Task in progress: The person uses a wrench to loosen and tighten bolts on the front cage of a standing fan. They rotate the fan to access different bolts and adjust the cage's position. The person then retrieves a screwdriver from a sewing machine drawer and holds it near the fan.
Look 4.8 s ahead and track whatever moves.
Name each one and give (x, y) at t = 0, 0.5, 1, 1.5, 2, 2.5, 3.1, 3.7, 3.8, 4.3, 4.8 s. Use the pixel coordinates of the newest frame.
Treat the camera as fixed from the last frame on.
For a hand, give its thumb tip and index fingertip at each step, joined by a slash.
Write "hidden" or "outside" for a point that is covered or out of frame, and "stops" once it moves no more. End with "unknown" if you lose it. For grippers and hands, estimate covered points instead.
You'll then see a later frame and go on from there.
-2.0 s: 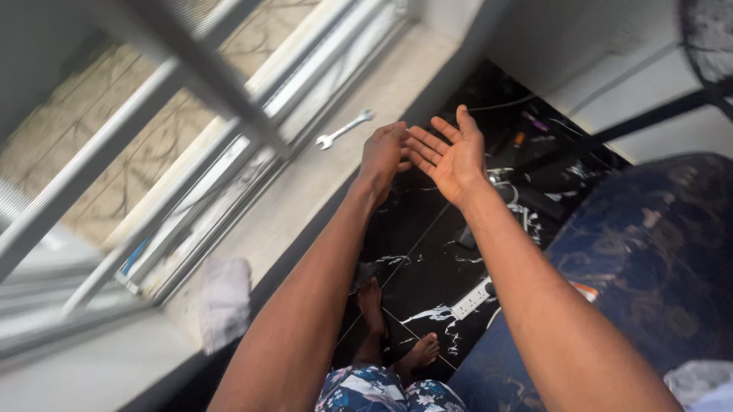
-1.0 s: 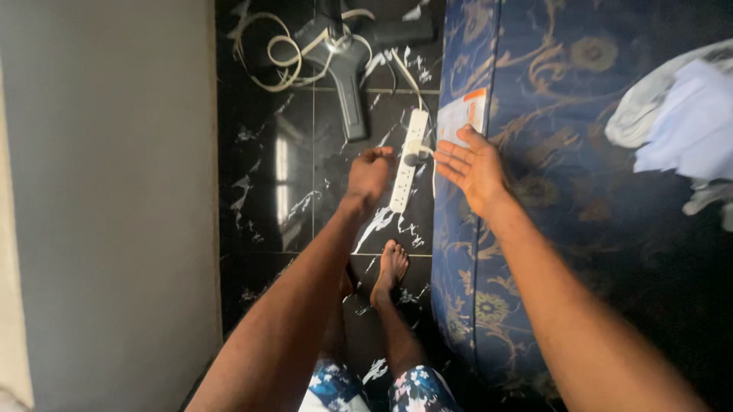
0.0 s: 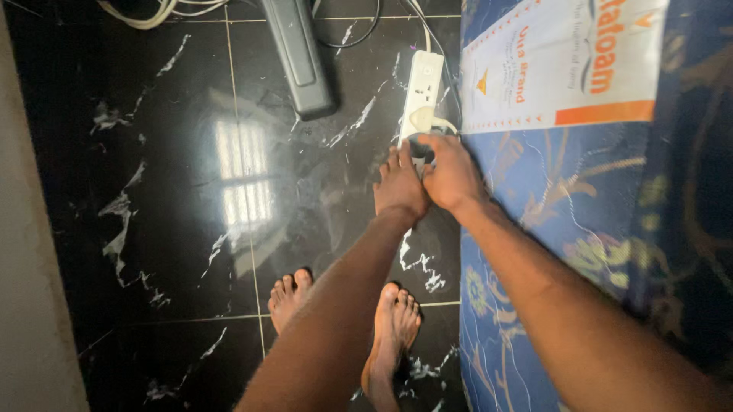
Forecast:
black round power plug: (420, 147) (422, 146) (426, 152) (445, 138) (425, 136) (406, 134) (393, 124) (382, 114) (380, 112) hidden hidden
left hand: (431, 169)/(403, 138) (420, 204)/(391, 155) (417, 194)/(413, 133) (418, 197)/(413, 134) (415, 199)/(412, 142) (412, 195)/(403, 183) (416, 185)/(405, 167) (424, 187)/(399, 158) (421, 179)/(398, 157) (297, 110)/(321, 109) outside
right hand: (430, 166)/(423, 137) (419, 167)/(429, 122) (419, 162)/(430, 129) (430, 143)/(447, 115) (408, 36)/outside (384, 123)/(388, 131) (377, 118)/(397, 102) (380, 136)/(388, 100) (384, 137)/(393, 98) (424, 70)/(402, 88) outside

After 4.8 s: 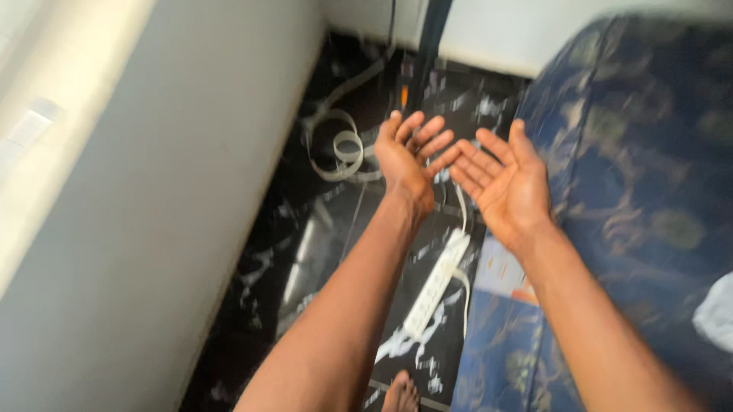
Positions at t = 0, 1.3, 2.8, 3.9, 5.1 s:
silver open-ended wrench: (17, 135) (17, 135) (17, 135) (69, 75) hidden
left hand: (393, 117)/(421, 118) (75, 272)/(119, 245) (144, 124)/(171, 117) (178, 104)/(178, 100) unknown
right hand: (522, 127)/(478, 135) (111, 223)/(147, 231) (179, 79)/(208, 107) (189, 102)/(189, 94) unknown

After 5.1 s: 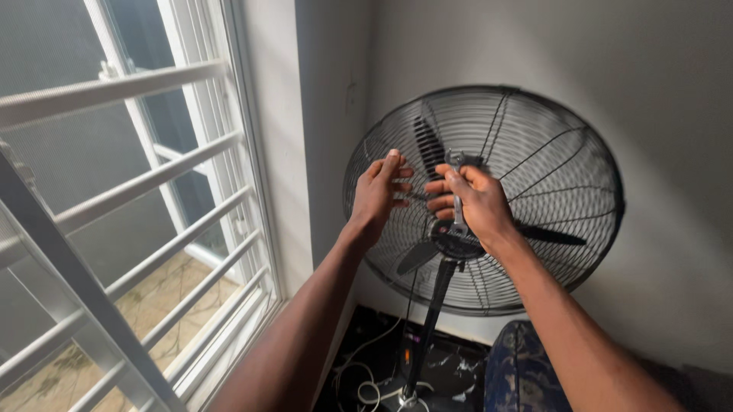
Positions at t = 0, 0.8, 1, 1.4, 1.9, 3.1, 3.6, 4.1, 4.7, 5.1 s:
silver open-ended wrench: (458, 204) (463, 134) (466, 120) (491, 116) (491, 114) (510, 84) (632, 121) (670, 170) (679, 164) (689, 159)
black standing fan with wire cage: (481, 206) (481, 206) (489, 199) (503, 192) (492, 182) (520, 162) (516, 169) (512, 181) (504, 178) (505, 183)
left hand: (394, 151)/(406, 161) (437, 129)/(410, 116) (443, 136)/(401, 95) (441, 138)/(400, 101) (437, 135)/(395, 99) (449, 123)/(405, 83) (447, 123)/(400, 94) (427, 140)/(393, 121) (403, 133)/(374, 143) (395, 143)/(369, 155)
right hand: (451, 172)/(437, 169) (465, 130)/(457, 133) (463, 112)/(457, 117) (481, 105)/(475, 112) (479, 100)/(472, 105) (493, 70)/(489, 70) (628, 79)/(627, 80) (674, 135)/(651, 148) (672, 140)/(650, 160) (672, 143)/(642, 160)

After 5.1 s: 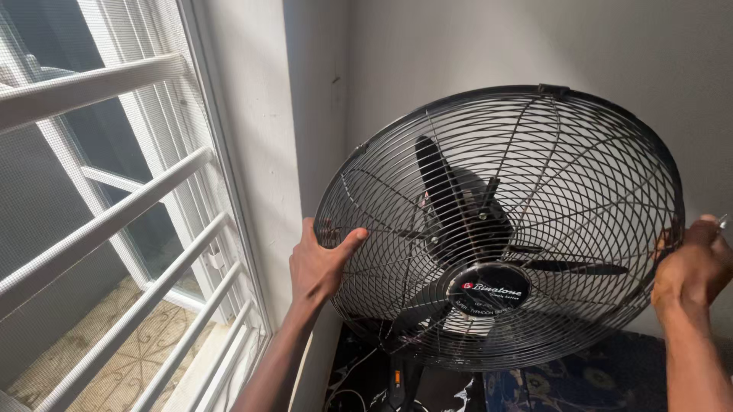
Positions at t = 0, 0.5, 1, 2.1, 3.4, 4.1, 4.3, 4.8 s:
silver open-ended wrench: (717, 225) (687, 239) (656, 260) hidden (246, 193) (252, 163) (245, 166) (266, 174)
black standing fan with wire cage: (495, 229) (480, 235) (469, 232) (445, 248) (399, 244) (381, 252) (382, 258) (379, 268)
left hand: (365, 231)/(333, 234) (346, 248)/(313, 232) (328, 267)/(312, 268) (271, 248)/(256, 233) (289, 215)/(256, 172) (300, 231)/(248, 162) (301, 235)/(248, 164) (295, 240)/(254, 168)
right hand: (712, 222)/(672, 238) (678, 235)/(655, 255) (645, 263)/(627, 259) (476, 274)/(460, 278) (248, 210)/(258, 230) (262, 158)/(269, 155) (257, 154)/(267, 155) (278, 192)/(295, 201)

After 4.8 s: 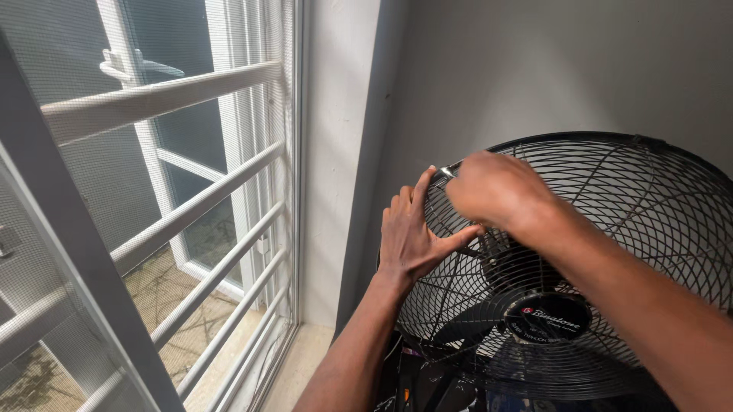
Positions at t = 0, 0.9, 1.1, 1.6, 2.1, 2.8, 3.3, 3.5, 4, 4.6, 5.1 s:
silver open-ended wrench: (450, 175) hidden hidden (432, 171) (433, 176) (332, 129) (372, 217) (367, 208) (396, 194) (426, 186) (437, 182)
black standing fan with wire cage: (564, 269) (550, 253) (548, 239) (562, 236) (570, 237) (571, 242) (547, 237) (524, 231) (524, 231) (591, 273) (586, 273)
left hand: (481, 238)/(429, 169) (486, 230)/(432, 167) (484, 213)/(430, 151) (434, 189)/(419, 169) (447, 200)/(423, 166) (472, 216)/(413, 170) (427, 219)/(389, 174) (369, 217)/(342, 182) (404, 199)/(398, 190) (417, 185)/(413, 204) (428, 181)/(425, 194)
right hand: (465, 193)/(476, 202) (514, 68)/(491, 95) (508, 27)/(492, 45) (435, 170)/(420, 170) (438, 170)/(425, 164) (331, 116)/(305, 135) (378, 194)/(353, 193) (371, 192)/(355, 187) (438, 192)/(436, 183) (473, 174)/(489, 170) (482, 172)/(489, 171)

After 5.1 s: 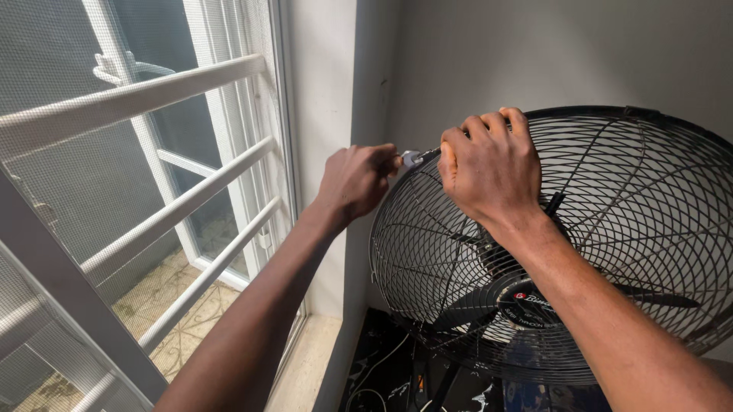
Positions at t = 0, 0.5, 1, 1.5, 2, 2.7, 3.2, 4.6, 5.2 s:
silver open-ended wrench: (402, 159) (411, 155) (406, 163) (409, 157) (411, 157) (411, 160) (385, 169) (393, 199) (405, 189)
black standing fan with wire cage: (550, 247) (555, 251) (548, 244) (549, 240) (560, 235) (547, 235) (548, 239) (543, 243) (543, 243)
left hand: (393, 158)/(390, 172) (392, 153)/(393, 162) (396, 158)/(399, 182) (400, 153)/(396, 172) (403, 169)/(396, 164) (401, 174)/(400, 163) (395, 170)/(400, 159) (392, 164)/(390, 177) (403, 162)/(408, 173)
right hand: (446, 147)/(454, 146) (456, 148)/(462, 149) (457, 149)/(458, 144) (454, 149)/(454, 140) (463, 146)/(462, 139) (452, 146)/(451, 139) (451, 146)/(452, 141) (395, 197)/(389, 218) (401, 185)/(393, 200)

